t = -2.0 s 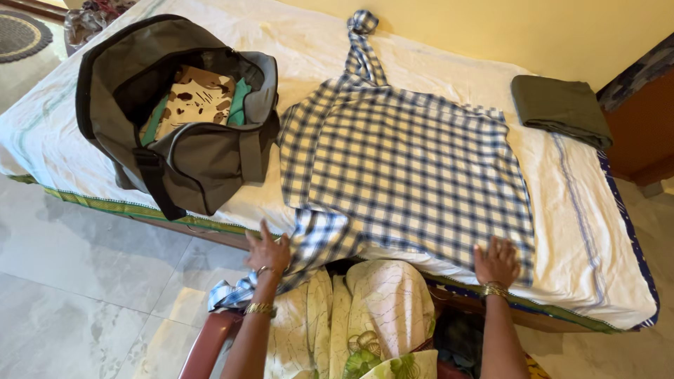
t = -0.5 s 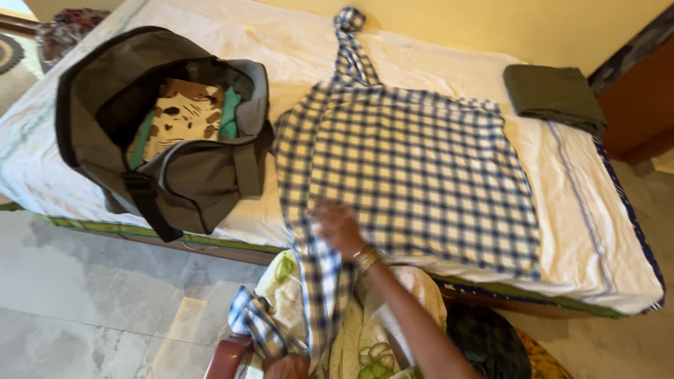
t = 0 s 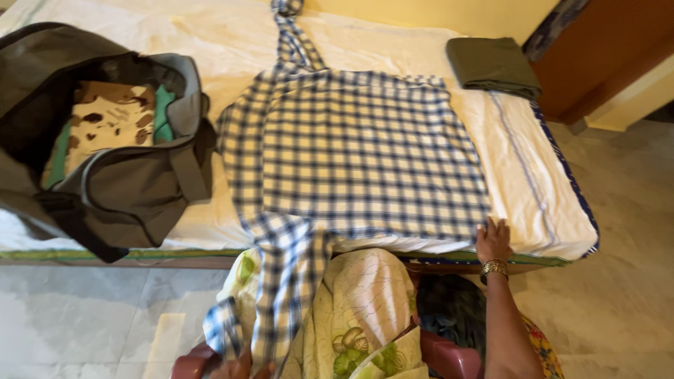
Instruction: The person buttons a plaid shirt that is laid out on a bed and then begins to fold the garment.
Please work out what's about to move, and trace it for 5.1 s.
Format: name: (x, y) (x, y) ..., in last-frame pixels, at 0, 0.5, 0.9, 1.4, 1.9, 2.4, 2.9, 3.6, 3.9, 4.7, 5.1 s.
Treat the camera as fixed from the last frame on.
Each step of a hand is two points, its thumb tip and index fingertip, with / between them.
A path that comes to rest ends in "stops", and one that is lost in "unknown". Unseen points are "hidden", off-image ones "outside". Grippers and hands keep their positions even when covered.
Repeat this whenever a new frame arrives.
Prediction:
blue and white plaid shirt: (348, 158) (358, 158) (350, 156) (352, 164) (355, 162) (348, 136) (356, 135) (352, 137) (352, 137) stops
left hand: (264, 353)/(260, 334) (265, 270)/(241, 264) (266, 283)/(264, 272) (260, 294)/(262, 293) (260, 301)/(261, 306) (247, 163)/(259, 166) (255, 198)/(234, 188) (261, 215)/(245, 204) (255, 200)/(238, 194) (258, 209)/(233, 175) (232, 206)/(225, 164)
right hand: (474, 222)/(489, 210) (483, 252)/(484, 227) (490, 241)/(486, 230) (496, 241)/(489, 235) (498, 245)/(494, 239) (493, 189)/(495, 182) (492, 208)/(503, 190) (493, 185)/(504, 165) (487, 193)/(495, 174) (488, 198)/(505, 186) (501, 196)/(508, 173)

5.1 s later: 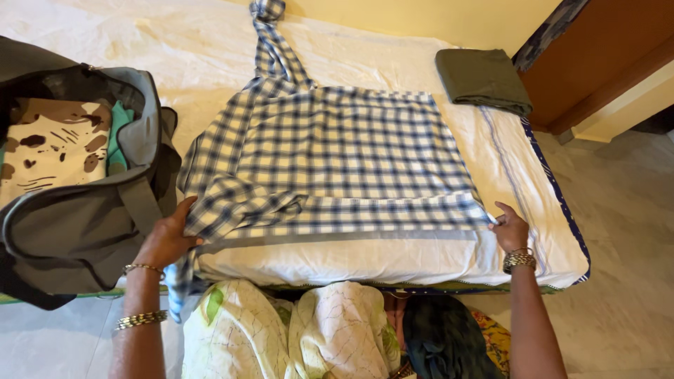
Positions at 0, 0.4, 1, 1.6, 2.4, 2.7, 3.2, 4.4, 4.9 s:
blue and white plaid shirt: (326, 163) (322, 180) (325, 186) (332, 174) (317, 195) (321, 187) (322, 178) (330, 184) (324, 182)
left hand: (200, 242)/(192, 196) (192, 264)/(184, 223) (195, 249)/(173, 228) (202, 261)/(188, 262) (212, 248)/(199, 233) (217, 253)/(201, 228) (208, 245)/(198, 229) (192, 245)/(195, 240) (187, 236)/(188, 237)
right hand: (487, 224)/(495, 200) (477, 260)/(482, 235) (391, 255)/(397, 231) (226, 288)/(224, 271) (416, 141)/(364, 112) (399, 197)/(378, 194) (421, 187)/(417, 170) outside (423, 43)/(437, 24)

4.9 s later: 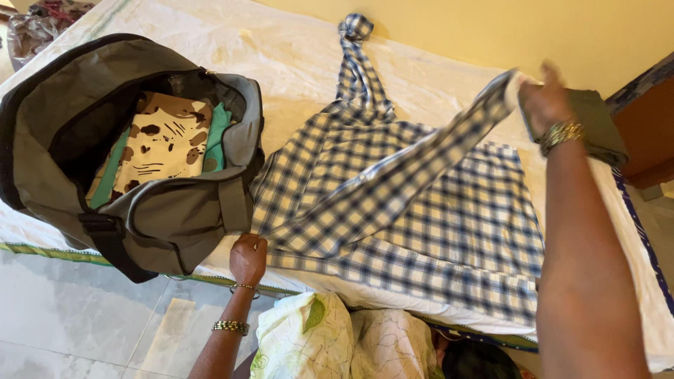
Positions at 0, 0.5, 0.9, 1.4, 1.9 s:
blue and white plaid shirt: (398, 208) (394, 197) (391, 195) (390, 193) (397, 198)
left hand: (261, 240)/(261, 241) (263, 238)/(262, 238) (263, 237)/(263, 241) (266, 239)/(259, 235) (370, 268)/(367, 242)
right hand: (522, 84)/(539, 66) (425, 145)/(412, 135) (439, 115)/(440, 113) (450, 56)/(446, 52) (401, 35)/(394, 34)

